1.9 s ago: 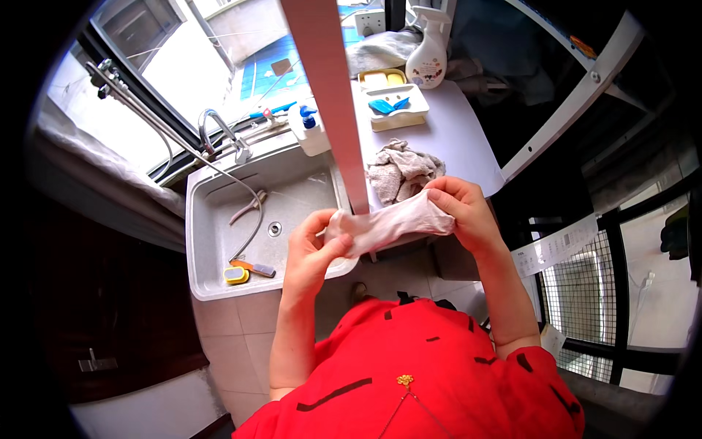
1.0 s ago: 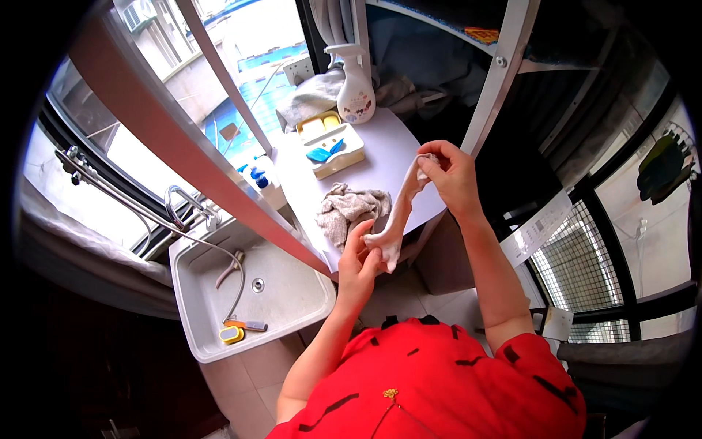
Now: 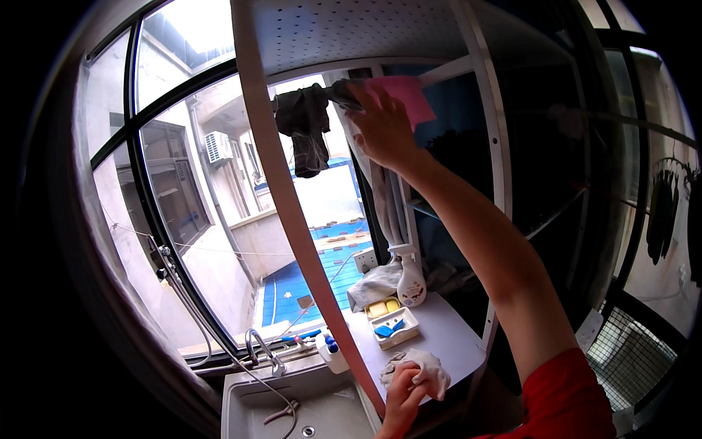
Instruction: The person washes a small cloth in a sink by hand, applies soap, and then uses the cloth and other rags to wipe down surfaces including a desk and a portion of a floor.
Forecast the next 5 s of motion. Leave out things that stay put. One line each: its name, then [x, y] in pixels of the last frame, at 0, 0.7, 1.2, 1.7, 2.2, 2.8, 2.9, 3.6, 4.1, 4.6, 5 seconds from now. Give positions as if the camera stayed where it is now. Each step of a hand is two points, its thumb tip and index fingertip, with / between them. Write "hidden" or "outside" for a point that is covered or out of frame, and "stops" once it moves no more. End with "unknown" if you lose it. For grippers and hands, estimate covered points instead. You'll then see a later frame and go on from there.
pale pink-white sock: [431, 376] [448, 403] [435, 417] [421, 416] [446, 407] [466, 412] [477, 404] [529, 362] stops
grey sock: [344, 94] [462, 310] [467, 368] [456, 381] [495, 368] [534, 385] [554, 386] [571, 400] [507, 404] outside outside
left hand: [426, 385]/[426, 377] [442, 377]/[432, 347] [429, 388]/[436, 383] [415, 399]/[417, 390] [448, 400]/[448, 384] [468, 393]/[473, 379] [477, 388]/[482, 374] [507, 378]/[507, 356] [484, 413]/[491, 413] outside outside/[307, 438]
right hand: [360, 132]/[354, 116] [476, 306]/[466, 290] [505, 356]/[506, 345] [500, 374]/[497, 371] [529, 371]/[534, 369] [563, 373]/[565, 365] [571, 378]/[571, 371] [575, 399]/[573, 393] [520, 390]/[514, 385] [383, 437]/[374, 438] [312, 433]/[309, 436]

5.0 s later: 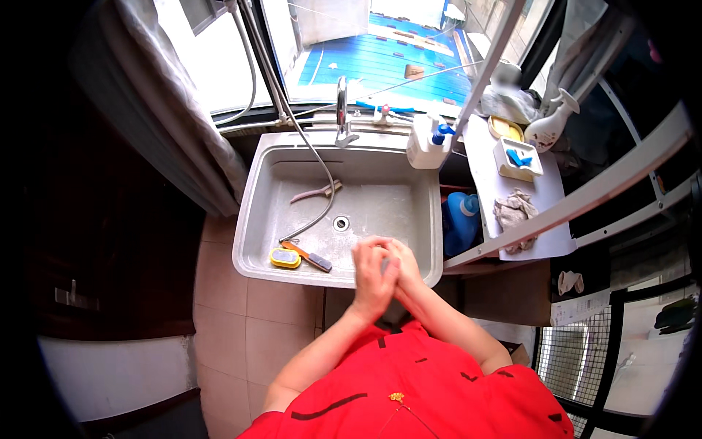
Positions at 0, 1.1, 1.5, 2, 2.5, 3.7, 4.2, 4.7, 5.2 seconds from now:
grey sock: [386, 264] [342, 171] [334, 165] [344, 168] [359, 181] [342, 185] [346, 176] [358, 171] [347, 182]
left hand: [396, 258]/[388, 252] [324, 162]/[328, 160] [319, 155]/[326, 153] [329, 155]/[335, 153] [354, 167]/[357, 155] [335, 159]/[335, 163] [322, 160]/[327, 160] [348, 160]/[347, 162] [341, 160]/[340, 163]
right hand: [384, 241]/[378, 245] [365, 159]/[370, 149] [353, 154]/[358, 139] [361, 152]/[349, 155] [362, 166]/[355, 165] [354, 170]/[345, 174] [378, 155]/[369, 163] [361, 164]/[354, 166] [356, 163]/[349, 164]

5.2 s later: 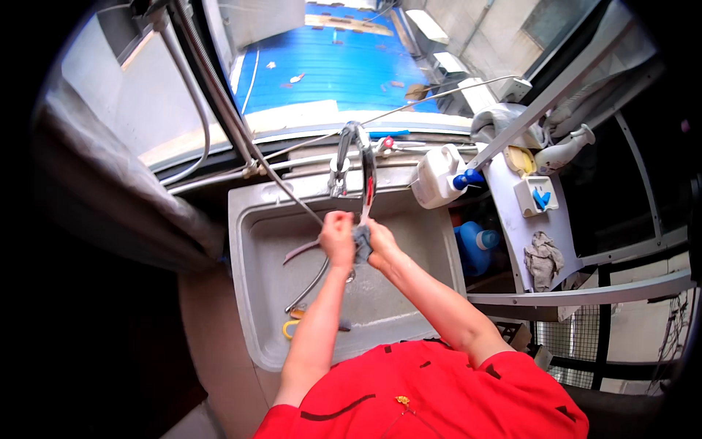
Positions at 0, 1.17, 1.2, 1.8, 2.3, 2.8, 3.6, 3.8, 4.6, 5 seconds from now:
grey sock: [361, 241] [377, 245] [376, 250] [370, 246] [385, 245] [375, 248] [386, 226] [402, 232] [418, 254] [421, 258]
blue soap bar: [537, 200] [537, 200] [537, 200] [537, 200] [534, 193] [536, 193] [405, 240] [394, 245] [428, 263] [424, 265]
left hand: [349, 216]/[348, 219] [385, 243]/[385, 238] [377, 237]/[379, 238] [361, 223]/[369, 227] [377, 247]/[386, 216] [362, 233]/[373, 231] [381, 223]/[397, 212] [383, 225]/[396, 214] [428, 264]/[426, 236] [429, 265]/[431, 239]
right hand: [365, 213]/[357, 217] [406, 221]/[375, 218] [401, 224]/[373, 221] [447, 239]/[448, 230] [535, 196]/[531, 182] [536, 195]/[534, 184] [402, 243]/[407, 231] [427, 227]/[421, 213] [426, 227]/[405, 215] [427, 232]/[403, 223]

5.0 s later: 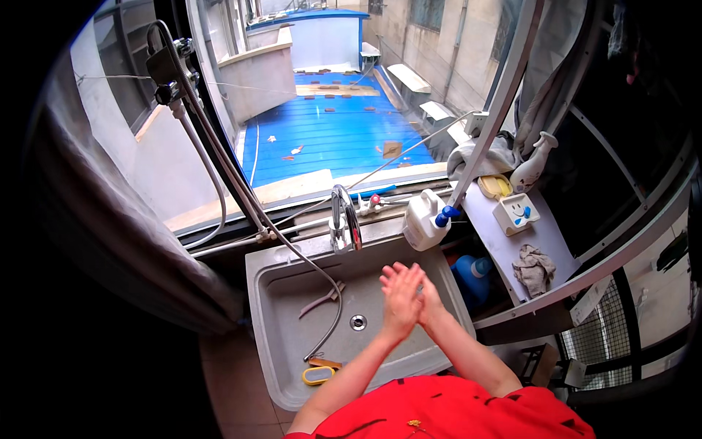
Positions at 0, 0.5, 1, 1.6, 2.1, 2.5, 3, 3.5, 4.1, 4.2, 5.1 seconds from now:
grey sock: [417, 291] [409, 294] [401, 288] [391, 282] hidden hidden hidden hidden [393, 291] [405, 298] [370, 275]
blue soap bar: [418, 295] [415, 298] [407, 298] [398, 298] [409, 300] [419, 302] [419, 303] [407, 317] [409, 300] [409, 297] [421, 287]
left hand: [423, 295]/[422, 272] [412, 299]/[416, 279] [415, 295]/[414, 273] [396, 286]/[393, 265] [412, 302]/[412, 281] [414, 307]/[418, 289] [418, 307]/[415, 303] [403, 291]/[406, 273] [392, 290]/[388, 283] [409, 302]/[405, 292] [368, 269]/[365, 268]
right hand: [419, 268]/[399, 264] [418, 271]/[395, 267] [414, 273]/[392, 267] [399, 280]/[381, 278] [409, 272]/[385, 268] [411, 274]/[388, 271] [412, 278]/[388, 275] [405, 284]/[386, 282] [399, 284]/[377, 287] [411, 277]/[384, 280] [379, 286]/[374, 276]

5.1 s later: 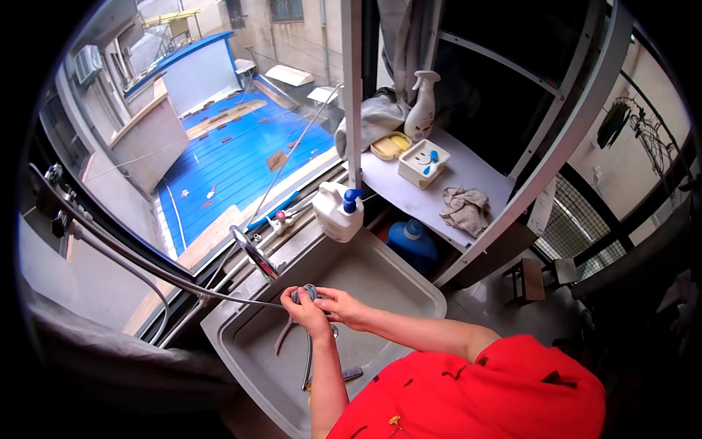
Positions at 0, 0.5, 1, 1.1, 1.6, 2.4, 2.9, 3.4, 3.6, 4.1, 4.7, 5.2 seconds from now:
grey sock: [305, 294] [316, 289] [316, 288] [323, 283] [337, 290] hidden hidden [341, 315] [337, 320] hidden hidden hidden
blue soap bar: [353, 285] [356, 276] [421, 153] stops
left hand: [299, 289]/[297, 289] [297, 284]/[300, 279] [302, 288]/[306, 276] [310, 287]/[310, 272] [340, 301]/[338, 293] [333, 297]/[333, 303] [339, 302]/[335, 303] [334, 296]/[330, 304] [324, 300]/[323, 310] [354, 296]/[349, 306] [325, 301]/[323, 298] [323, 307]/[314, 289]
right hand: [317, 301]/[309, 292] [353, 264]/[346, 263] [416, 164]/[422, 157] [398, 188]/[394, 181] [330, 265]/[331, 278] [329, 284]/[332, 298] [326, 290]/[327, 301] [325, 293]/[327, 305] [324, 295]/[330, 307] [332, 288]/[333, 297] [327, 294]/[316, 295] [330, 300]/[316, 300]

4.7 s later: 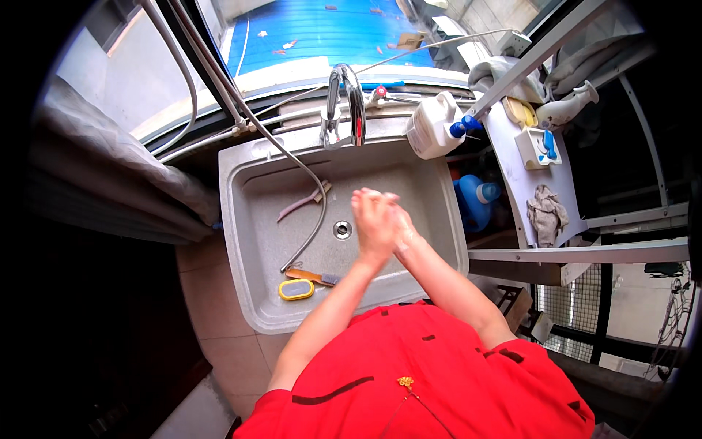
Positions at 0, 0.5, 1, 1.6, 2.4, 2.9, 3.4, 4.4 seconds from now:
grey sock: hidden hidden [393, 205] [382, 200] [368, 193] [368, 196] [376, 191] hidden
left hand: [377, 200]/[376, 196] [372, 204]/[375, 181] [398, 220]/[403, 198] [381, 214]/[387, 189] [347, 174]/[352, 153] [346, 140]/[348, 132] [369, 186]/[369, 173] [354, 188]/[355, 169]
right hand: [381, 194]/[368, 187] [378, 201]/[363, 192] [395, 195]/[374, 186] [384, 203]/[366, 197] [371, 196]/[363, 184] [379, 190]/[370, 181] [376, 180]/[365, 179] [357, 183]/[342, 183]

